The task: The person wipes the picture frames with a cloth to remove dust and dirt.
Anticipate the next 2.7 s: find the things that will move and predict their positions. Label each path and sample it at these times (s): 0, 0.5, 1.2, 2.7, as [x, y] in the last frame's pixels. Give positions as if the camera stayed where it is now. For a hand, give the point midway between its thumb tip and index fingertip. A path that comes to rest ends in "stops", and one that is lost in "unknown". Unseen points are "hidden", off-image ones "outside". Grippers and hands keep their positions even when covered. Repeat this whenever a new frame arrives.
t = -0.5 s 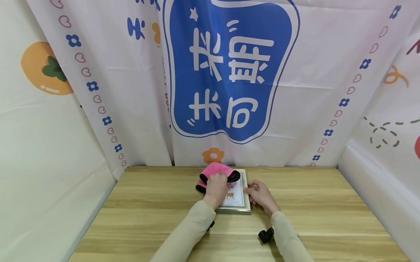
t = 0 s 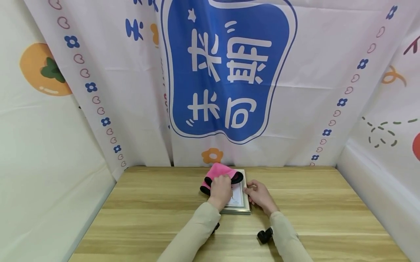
pink cloth with black trim: [221, 175] [227, 176] [240, 185] [185, 196]
left hand: [223, 186] [229, 186] [235, 185] [174, 190]

